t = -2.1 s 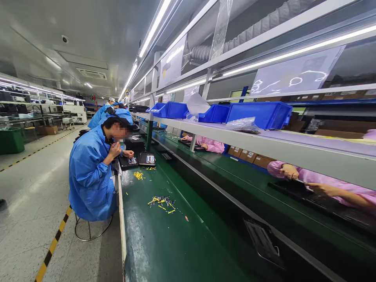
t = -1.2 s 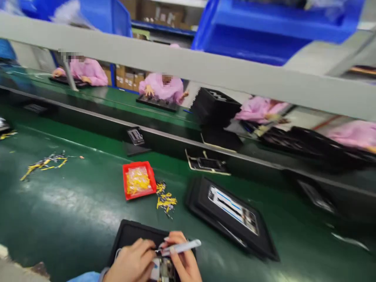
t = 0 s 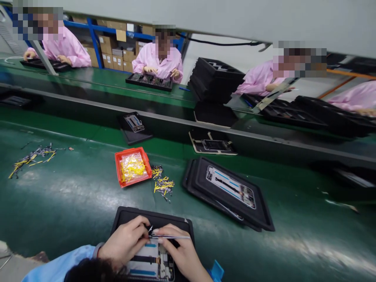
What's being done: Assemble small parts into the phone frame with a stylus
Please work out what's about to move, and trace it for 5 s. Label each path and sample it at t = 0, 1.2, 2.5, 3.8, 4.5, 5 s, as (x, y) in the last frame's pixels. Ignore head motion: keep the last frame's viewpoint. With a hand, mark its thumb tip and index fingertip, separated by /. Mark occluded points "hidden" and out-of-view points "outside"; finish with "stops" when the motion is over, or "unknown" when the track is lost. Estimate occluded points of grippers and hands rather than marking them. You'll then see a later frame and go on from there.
silver stylus-like tweezers: (170, 237) (171, 236) (184, 235) (173, 242) (190, 231) (215, 248)
left hand: (143, 235)/(146, 242) (144, 241)/(145, 240) (141, 247)/(143, 243) (140, 243)/(145, 239) (143, 233)/(147, 238) (137, 236)/(148, 236)
right hand: (158, 238)/(152, 235) (158, 236)/(153, 239) (167, 235)/(162, 236) (159, 240)/(153, 241) (176, 227)/(170, 227) (212, 247)/(202, 241)

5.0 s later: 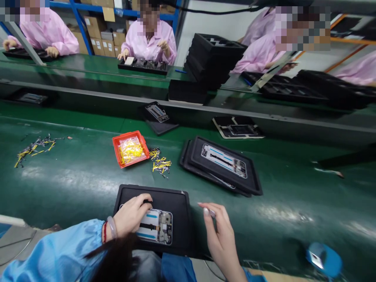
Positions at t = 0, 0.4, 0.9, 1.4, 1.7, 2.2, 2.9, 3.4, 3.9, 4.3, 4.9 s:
silver stylus-like tweezers: (209, 211) (196, 213) (192, 213) (212, 217) (179, 212) (177, 209) (168, 213) (162, 214) (213, 218) (196, 214) (196, 216)
right hand: (206, 211)/(198, 208) (192, 211)/(189, 208) (187, 210)/(189, 210) (204, 210)/(193, 219) (171, 210)/(163, 215) (163, 207)/(161, 211) (158, 210)/(157, 217) (156, 212)/(157, 220) (208, 213)/(202, 214) (193, 212)/(191, 217) (188, 211)/(193, 218)

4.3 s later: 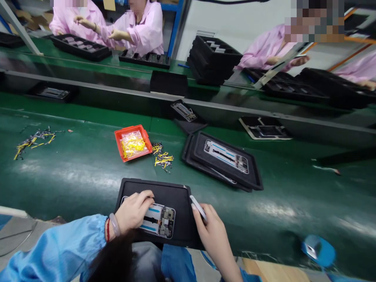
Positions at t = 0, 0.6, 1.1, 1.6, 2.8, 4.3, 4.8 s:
silver stylus-like tweezers: (198, 208) (198, 210) (206, 198) (216, 184) (174, 122) hidden (168, 162)
black foam tray: (155, 213) (157, 216) (154, 211) (164, 182) (157, 97) stops
phone frame with blue strips: (149, 218) (150, 220) (150, 218) (157, 182) (154, 97) stops
black foam tray: (227, 159) (227, 159) (227, 159) (227, 159) (227, 159) (161, 203) (161, 201)
phone frame with blue strips: (226, 156) (226, 156) (226, 156) (226, 156) (226, 156) (162, 205) (163, 205)
left hand: (143, 203)/(152, 204) (140, 204)/(152, 205) (141, 205)/(156, 205) (147, 161)/(161, 165) (106, 145)/(109, 141) (102, 148)/(103, 143) (102, 148)/(104, 144)

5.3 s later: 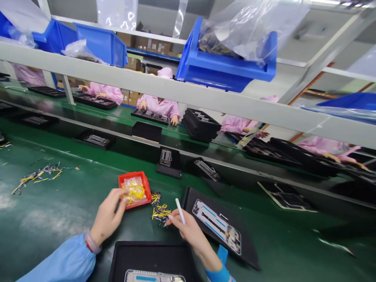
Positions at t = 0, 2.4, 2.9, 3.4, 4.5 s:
silver stylus-like tweezers: (180, 211) (147, 195) (147, 193) (141, 201) (153, 205)
left hand: (125, 199)/(129, 195) (136, 197)/(139, 200) (132, 194)/(135, 195) (135, 202)/(141, 198) (143, 201)/(141, 203)
right hand: (168, 214)/(171, 219) (147, 201)/(140, 193) (143, 192)/(141, 194) (144, 199)/(136, 197) (145, 203)/(142, 208)

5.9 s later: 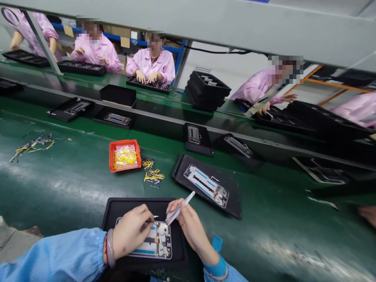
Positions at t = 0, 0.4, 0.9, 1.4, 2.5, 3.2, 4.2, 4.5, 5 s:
silver stylus-like tweezers: (181, 208) (180, 212) (181, 216) (180, 218) (179, 224) (174, 215) (175, 218) (172, 218) (170, 222)
left hand: (146, 222)/(153, 226) (145, 222)/(151, 226) (147, 224)/(151, 228) (146, 224)/(151, 227) (152, 226)/(152, 230) (143, 226)/(149, 226) (144, 221)/(147, 226) stops
right hand: (181, 201)/(173, 211) (166, 215)/(166, 216) (167, 217)/(166, 219) (165, 218)/(165, 222) (167, 224)/(166, 227) (160, 215)/(162, 217) (161, 216)/(160, 220) (159, 217)/(159, 221) (156, 225)/(151, 220)

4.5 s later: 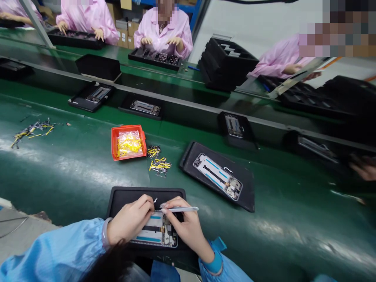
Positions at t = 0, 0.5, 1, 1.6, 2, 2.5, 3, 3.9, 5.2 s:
silver stylus-like tweezers: (179, 209) (177, 213) (177, 208) (177, 210) (180, 211) (180, 214) (187, 211) (173, 219) (205, 219)
left hand: (149, 209)/(152, 214) (150, 207)/(150, 212) (148, 213)/(150, 215) (147, 214)/(149, 214) (147, 216)/(149, 215) (147, 216)/(150, 216) (150, 214)/(150, 216) (151, 215)/(151, 215) (151, 207)/(153, 211)
right hand: (165, 208)/(165, 211) (162, 216)/(157, 210) (162, 209)/(158, 210) (162, 208)/(160, 210) (163, 210)/(162, 213) (163, 213)/(160, 216) (171, 208)/(170, 212) (163, 215)/(158, 212) (190, 211)/(189, 205)

